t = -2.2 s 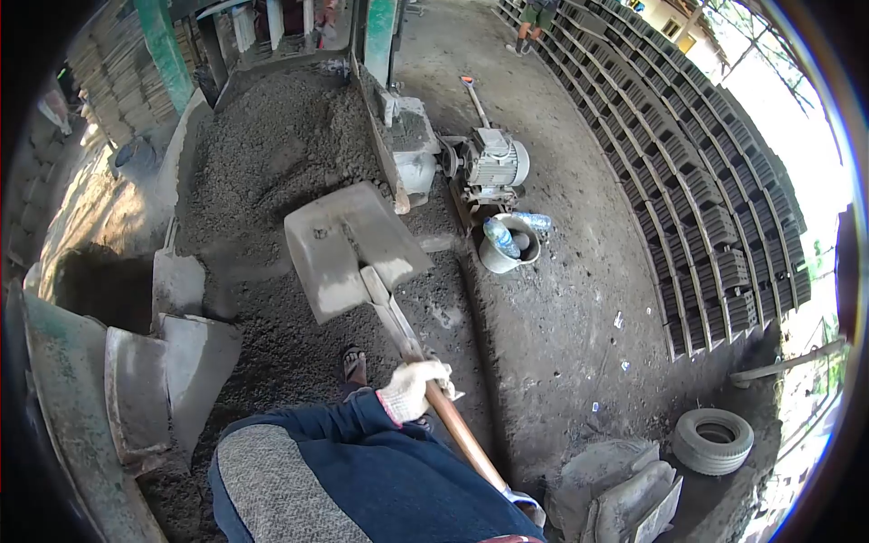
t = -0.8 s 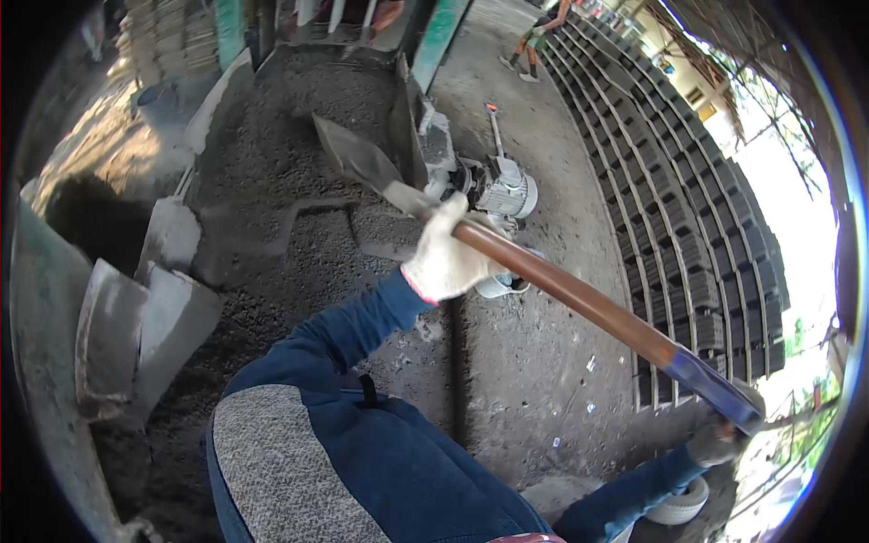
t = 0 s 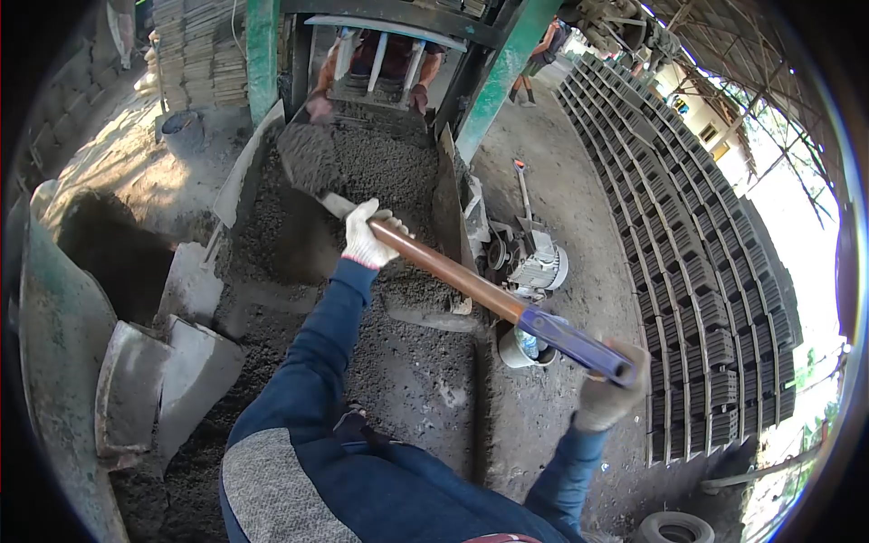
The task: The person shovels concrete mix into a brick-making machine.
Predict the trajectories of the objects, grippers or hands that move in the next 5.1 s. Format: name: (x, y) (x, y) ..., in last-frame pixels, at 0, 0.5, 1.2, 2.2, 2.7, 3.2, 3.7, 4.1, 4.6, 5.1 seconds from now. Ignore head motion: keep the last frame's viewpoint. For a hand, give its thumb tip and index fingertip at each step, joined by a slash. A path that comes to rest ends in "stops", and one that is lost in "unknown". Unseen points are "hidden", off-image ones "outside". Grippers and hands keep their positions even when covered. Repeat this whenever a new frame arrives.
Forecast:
shovel with wooden shaft and blue D-handle: (414, 252) (406, 374) (339, 313) (317, 326) (396, 343) (447, 444) (430, 398) (404, 342) (414, 382) (420, 434)
left hand: (373, 201)/(387, 214) (466, 408)/(473, 405) (350, 306)/(352, 309) (334, 323)/(338, 328) (424, 352)/(426, 352) (465, 455)/(467, 460) (441, 422)/(439, 430) (402, 362)/(399, 377) (398, 394)/(395, 406) (431, 446)/(429, 447)
right hand: (606, 340)/(613, 348) (559, 425)/(559, 427) (406, 369)/(405, 360) (388, 353)/(386, 344) (476, 376)/(478, 378) (510, 518)/(516, 511) (441, 449)/(443, 449) (402, 388)/(405, 387) (427, 451)/(427, 449) (476, 509)/(476, 510)

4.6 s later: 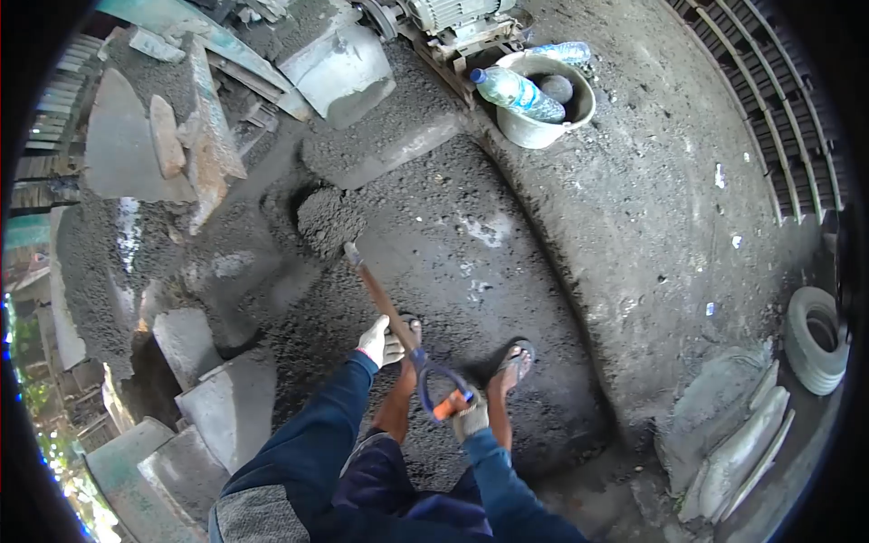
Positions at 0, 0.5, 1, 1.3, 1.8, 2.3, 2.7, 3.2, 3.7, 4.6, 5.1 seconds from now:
shovel with wooden shaft and blue D-handle: (380, 299) (442, 362) (434, 452) (327, 468) (446, 394) (300, 336) (337, 276) (395, 336) (483, 439) (459, 291) (328, 146)
left hand: (385, 317)/(397, 329) (472, 365)/(471, 368) (492, 465)/(504, 470) (407, 527)/(422, 524) (479, 403)/(479, 407) (310, 373)/(318, 393) (371, 352)/(363, 359) (413, 335)/(420, 343) (531, 442)/(535, 446) (499, 294)/(498, 304) (372, 157)/(372, 165)
right hand: (451, 398)/(457, 389) (567, 449)/(567, 451) (637, 456)/(634, 461) (603, 440)/(602, 442) (539, 503)/(547, 497) (321, 428)/(326, 428) (406, 334)/(410, 330) (486, 450)/(491, 448) (640, 501)/(643, 494) (611, 422)/(620, 418) (442, 184)/(458, 185)

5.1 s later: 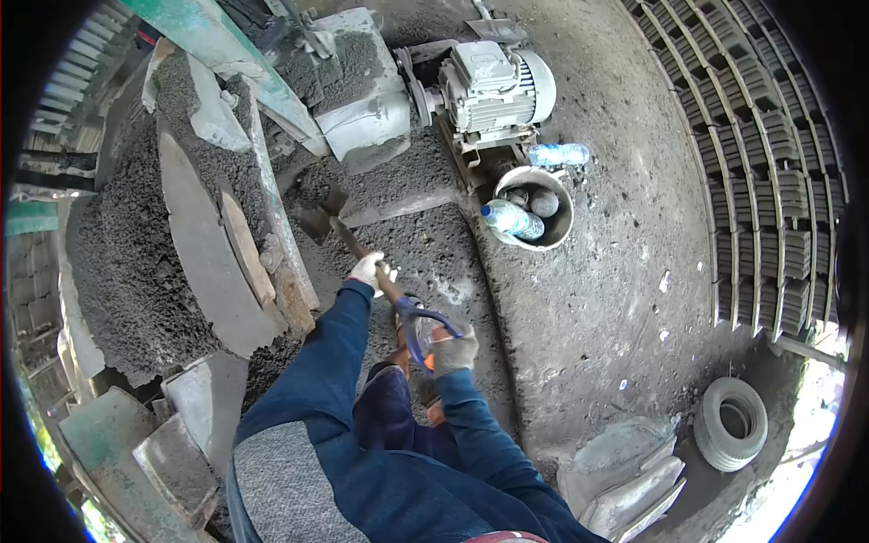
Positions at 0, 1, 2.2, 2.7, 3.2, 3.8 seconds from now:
shovel with wooden shaft and blue D-handle: (358, 251) (362, 437) outside (492, 521) (436, 506) (332, 542)
left hand: (385, 253)/(384, 260) (369, 482)/(389, 484) outside outside (512, 542)/(512, 535) outside
right hand: (441, 327)/(449, 325) (556, 382)/(558, 382) (360, 532)/(362, 531) (491, 513)/(492, 514) (422, 492)/(423, 491) (296, 529)/(296, 526)

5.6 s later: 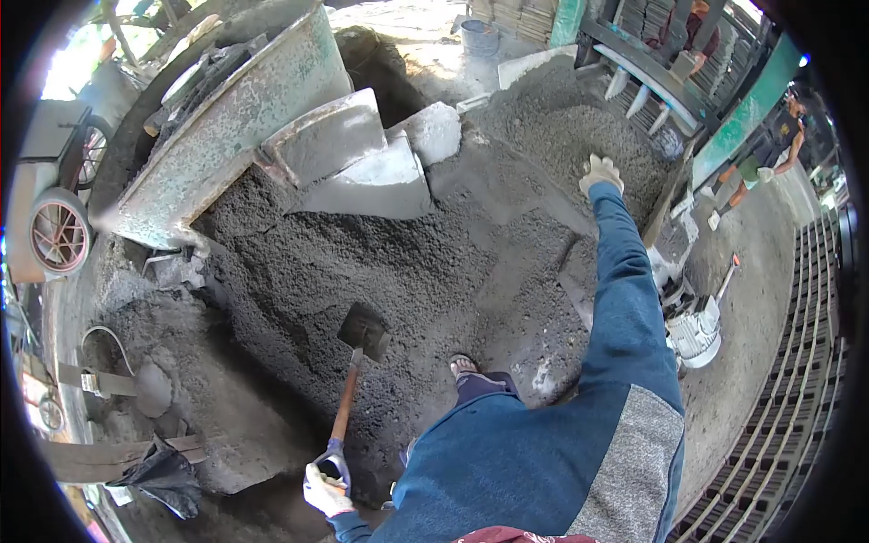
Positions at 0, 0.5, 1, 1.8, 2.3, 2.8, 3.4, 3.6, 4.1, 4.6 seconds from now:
shovel with wooden shaft and blue D-handle: (348, 394) (336, 457) (362, 492) (367, 457) (463, 522) (423, 463) (425, 328) (413, 234) (572, 193) (553, 221)
left hand: (307, 466)/(319, 472) (332, 494)/(339, 493) (364, 511)/(370, 507) (397, 537)/(388, 529) outside (427, 535)/(437, 531) (363, 469)/(382, 465) (295, 369)/(316, 371) (463, 365)/(448, 354) (460, 312)/(465, 296)
right hand: (588, 177)/(595, 161) (597, 173)/(603, 163) (287, 532)/(276, 525) (360, 408)/(368, 412) (457, 516)/(460, 515) (418, 446)/(421, 447) (409, 322)/(417, 318) (425, 181)/(432, 186) (548, 190)/(547, 197) (502, 294)/(515, 280)

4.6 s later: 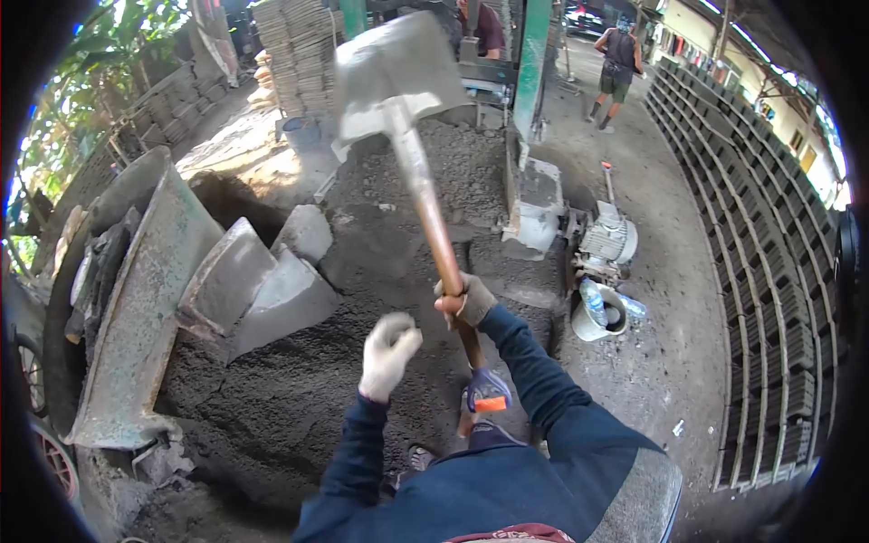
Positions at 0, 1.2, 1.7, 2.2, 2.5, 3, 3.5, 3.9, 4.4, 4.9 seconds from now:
shovel with wooden shaft and blue D-handle: (434, 231) (479, 232) (462, 162) (482, 297) (487, 339) (479, 219) (526, 177) (560, 187) (471, 137) (489, 218)
left hand: (417, 336)/(412, 324) (490, 207)/(490, 209) (464, 140)/(462, 145) (498, 260)/(494, 265) (506, 319)/(504, 321) (486, 198)/(486, 199) (508, 143)/(515, 157) (535, 176)/(575, 191) (446, 134)/(456, 141) (486, 177)/(489, 185)
right hand: (437, 305)/(438, 290) (590, 377)/(585, 376) (509, 255)/(525, 258) (519, 463)/(515, 463) (511, 511)/(506, 510) (499, 360)/(495, 364) (670, 316)/(676, 319) (781, 141)/(795, 139) (570, 131)/(588, 136) (617, 303)/(618, 302)

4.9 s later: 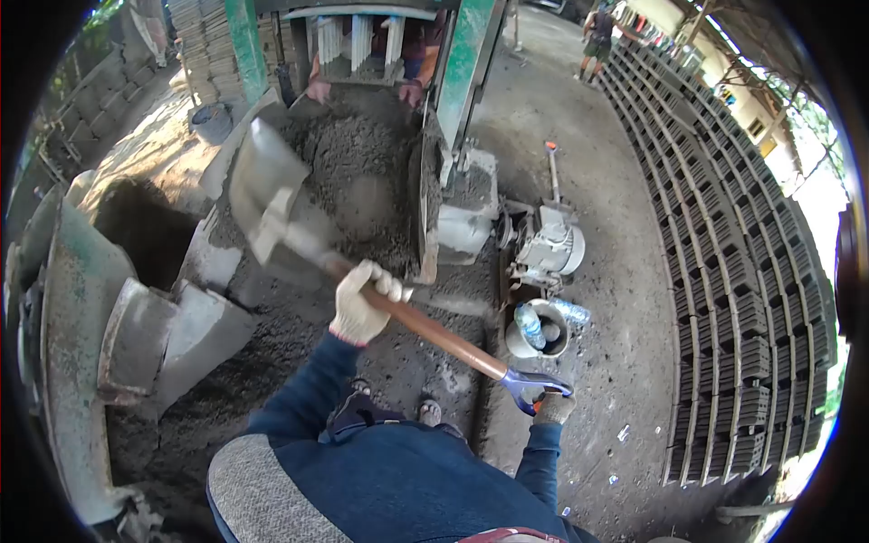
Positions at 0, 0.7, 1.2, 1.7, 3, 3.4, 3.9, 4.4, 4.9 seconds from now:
shovel with wooden shaft and blue D-handle: (380, 300) (396, 526) outside outside (316, 509) (214, 501) outside outside outside
left hand: (365, 262)/(370, 275) (371, 525)/(378, 528) outside outside outside outside outside outside outside
right hand: (551, 383)/(553, 381) (440, 494)/(427, 490) (374, 521)/(374, 518) outside (300, 494)/(302, 490) (193, 405)/(199, 409) outside outside/(437, 542) outside/(385, 541)

